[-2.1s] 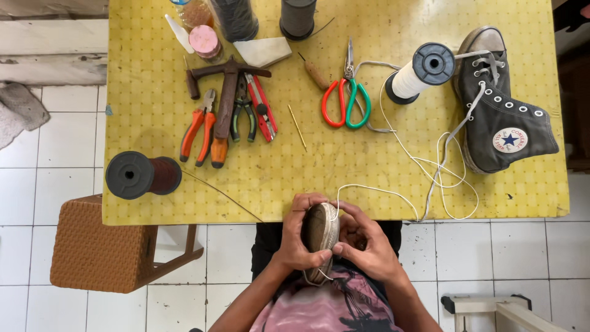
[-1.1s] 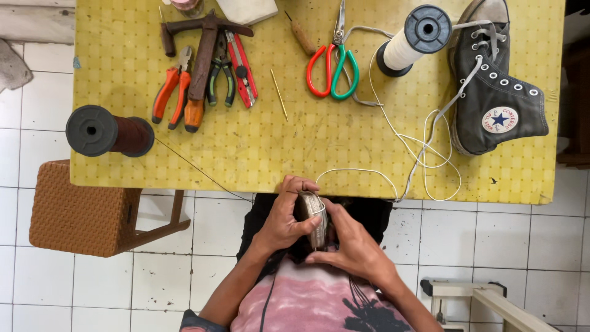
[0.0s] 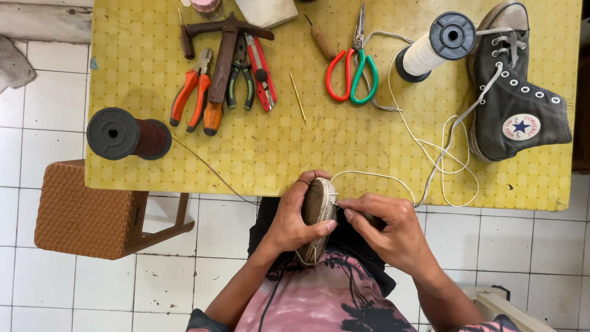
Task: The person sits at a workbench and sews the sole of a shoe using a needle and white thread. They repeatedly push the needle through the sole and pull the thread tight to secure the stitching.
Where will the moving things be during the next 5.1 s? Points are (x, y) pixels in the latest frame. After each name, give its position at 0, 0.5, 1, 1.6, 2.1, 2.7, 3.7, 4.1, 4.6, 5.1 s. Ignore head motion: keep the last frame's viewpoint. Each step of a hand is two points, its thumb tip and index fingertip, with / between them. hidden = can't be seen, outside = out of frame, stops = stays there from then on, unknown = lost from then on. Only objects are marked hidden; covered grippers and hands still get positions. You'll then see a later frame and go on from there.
sneaker with worn brown sole: (316, 218) (320, 212) (322, 212) (325, 212) (328, 208) (331, 207) (319, 223) (329, 223) (324, 216) (327, 210)
wooden-handled stitching awl: (367, 218) (367, 210) (369, 209) (370, 203) (371, 193) (369, 191) hidden hidden hidden hidden
left hand: (332, 224)/(327, 182) (337, 219)/(330, 183) (343, 218)/(332, 184) (349, 218)/(335, 180) (355, 213)/(338, 178) (355, 214)/(339, 177) (318, 220)/(318, 219) (330, 195)/(331, 196) (321, 209)/(327, 206) (346, 214)/(327, 216)
right hand: (345, 212)/(337, 205) (350, 208)/(339, 205) (355, 209)/(343, 205) (361, 203)/(362, 214) (354, 196)/(341, 193) (350, 195)/(344, 193) (355, 199)/(362, 204) (355, 200)/(354, 202) (359, 201)/(361, 207) (365, 202)/(352, 199)

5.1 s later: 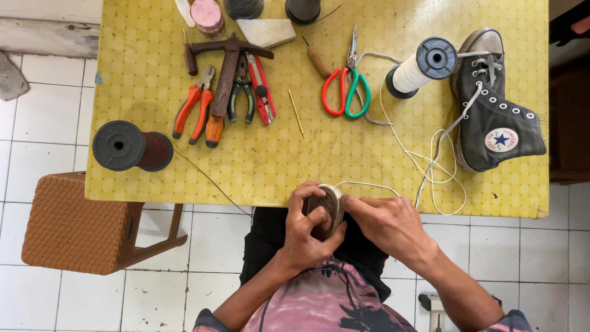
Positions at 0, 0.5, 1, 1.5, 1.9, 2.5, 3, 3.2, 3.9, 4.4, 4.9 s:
sneaker with worn brown sole: (326, 219) (324, 225) (327, 231) (321, 233) (322, 231) (321, 227) (322, 228) (319, 229) (318, 227) (313, 232) (297, 222)
wooden-handled stitching awl: hidden (366, 213) (365, 228) (362, 237) (360, 238) (381, 235) hidden hidden hidden hidden hidden
white thread: (369, 184) (369, 184) (369, 184) (369, 184) (369, 184) (369, 184) (365, 188) (358, 216) (369, 159) (354, 153) (343, 216)
dark brown thread: (214, 184) (215, 186) (218, 186) (220, 188) (219, 188) (219, 187) (219, 187) (217, 187) (216, 185) (214, 183) (200, 176)
left hand: (344, 223)/(326, 224) (333, 221)/(317, 219) (324, 216)/(330, 207) (311, 211)/(324, 209) (316, 214)/(327, 197) (311, 213)/(326, 199) (316, 216)/(328, 199) (313, 214)/(324, 198) (313, 214)/(322, 200) (308, 212)/(289, 223) (273, 189)/(256, 210)
right hand: (361, 211)/(349, 209) (385, 217)/(380, 219) (373, 218)/(369, 220) (369, 221)/(366, 223) (366, 216)/(362, 222) (358, 238)/(357, 190) (346, 206)/(371, 162) (359, 234)/(372, 202) (332, 224)/(344, 179) (315, 221)/(321, 188) (365, 237)/(380, 251)

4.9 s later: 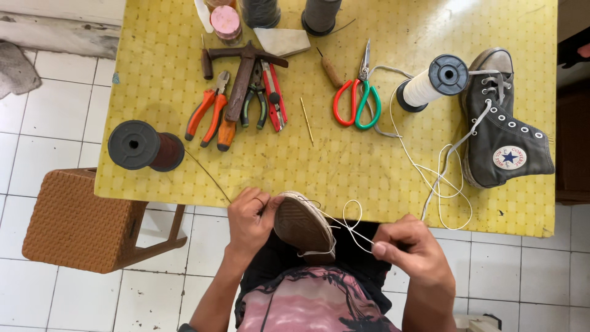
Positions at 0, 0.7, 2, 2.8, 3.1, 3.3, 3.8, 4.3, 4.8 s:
sneaker with worn brown sole: (303, 228) (308, 234) (323, 243) (320, 237) stops
white thread: (352, 224) (317, 206) (358, 207) (342, 233) (343, 235) (347, 208) (341, 228) (340, 238) hidden
dark brown thread: (210, 177) (223, 188) (226, 193) (224, 185) (224, 186) (226, 190) (224, 192) (230, 186) (226, 186)
left hand: (282, 194)/(263, 214) (307, 174)/(307, 199) (290, 214)/(298, 237) (319, 219)/(311, 211) (319, 216)/(310, 211) (321, 217)/(304, 230) (292, 220)/(282, 234) (281, 221)/(292, 233) (320, 227)/(321, 214)
right hand: (374, 246)/(388, 261) (308, 242)/(315, 222) (321, 243)/(327, 202) (345, 242)/(352, 257) (336, 252)/(322, 234) (315, 231)/(339, 205) (321, 233)/(353, 247) (318, 234)/(341, 244) (322, 231)/(341, 245)

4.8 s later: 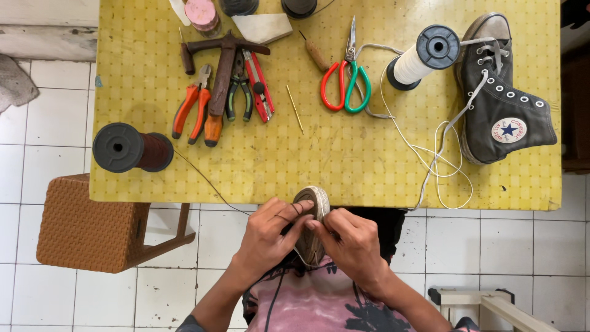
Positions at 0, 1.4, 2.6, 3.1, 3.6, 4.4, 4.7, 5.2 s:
sneaker with worn brown sole: (311, 228) (315, 228) (320, 223) (321, 223) stops
wooden-handled stitching awl: hidden hidden (367, 228) (367, 228) (366, 215) (363, 208) stops
white thread: hidden (351, 203) (436, 164) stops
left hand: (310, 217)/(309, 204) (324, 229)/(315, 185) (331, 227)/(321, 185) (334, 224)/(322, 185) (338, 225)/(327, 185) stops
right hand: (311, 222)/(332, 234) (440, 182)/(446, 163) (349, 223)/(339, 213) (353, 220)/(343, 214) (352, 211)/(337, 206) (346, 208)/(337, 206) (342, 209)/(328, 203) (354, 206)/(355, 213)

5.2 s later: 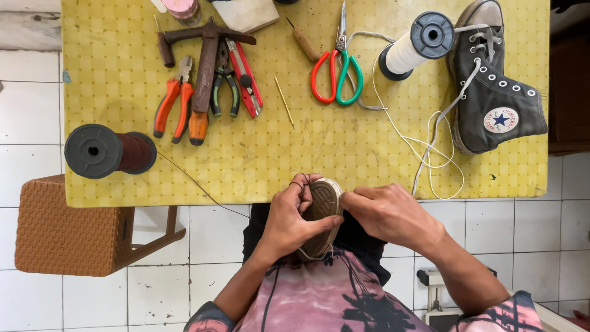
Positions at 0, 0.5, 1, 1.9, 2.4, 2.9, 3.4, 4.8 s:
sneaker with worn brown sole: (320, 218) (320, 218) (319, 218) (319, 219) (324, 221) (319, 220) (324, 219) (290, 210)
wooden-handled stitching awl: (358, 206) (360, 205) (362, 204) (363, 203) hidden hidden hidden (304, 228)
left hand: (337, 222)/(321, 182) (339, 222)/(322, 181) (337, 223)/(320, 182) (322, 206)/(311, 178) (327, 211)/(320, 218) (324, 213)/(329, 219) (349, 213)/(324, 210) (295, 206)/(280, 179)
right hand: (351, 203)/(352, 210) (351, 202)/(344, 206) (349, 204)/(329, 201) (350, 202)/(343, 184) (354, 204)/(350, 203) (346, 205)/(348, 209) (353, 203)/(341, 203) (319, 189)/(317, 189)

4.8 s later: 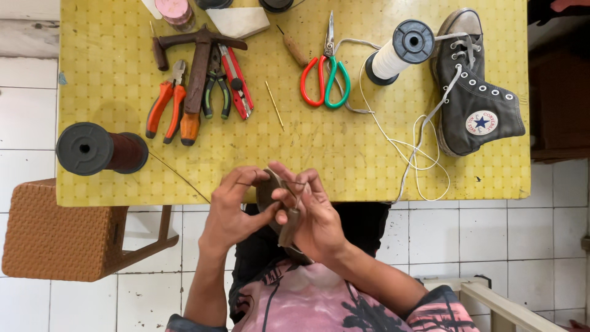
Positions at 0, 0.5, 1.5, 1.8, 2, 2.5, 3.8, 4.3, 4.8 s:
sneaker with worn brown sole: (277, 207) (284, 224) (294, 238) (292, 237) (290, 232) (292, 230) (289, 234) (279, 234) (284, 231)
wooden-handled stitching awl: (289, 225) (247, 259) (328, 243) hidden hidden hidden hidden hidden hidden
white thread: (417, 157) (297, 223) (426, 162) (426, 162) (426, 162) (309, 195) (372, 188) (370, 199) (372, 202)
dark brown thread: (184, 180) (184, 185) (193, 190) (191, 190) (192, 191) (198, 197) (192, 194) (179, 181) (183, 185)
left hand: (282, 205)/(267, 178) (256, 188)/(261, 187) (293, 225)/(288, 202) (292, 225)/(285, 204) (294, 224)/(282, 199) (283, 205)/(282, 204) (276, 208)/(276, 211) (202, 201)/(208, 206) (216, 211)/(232, 228)
right hand: (305, 187)/(302, 187) (254, 229)/(244, 233) (321, 213)/(319, 225) (315, 220)/(305, 225) (320, 248)/(318, 198) (317, 231)/(302, 205) (281, 220)/(310, 207) (276, 222)/(307, 234) (282, 229)/(298, 234)

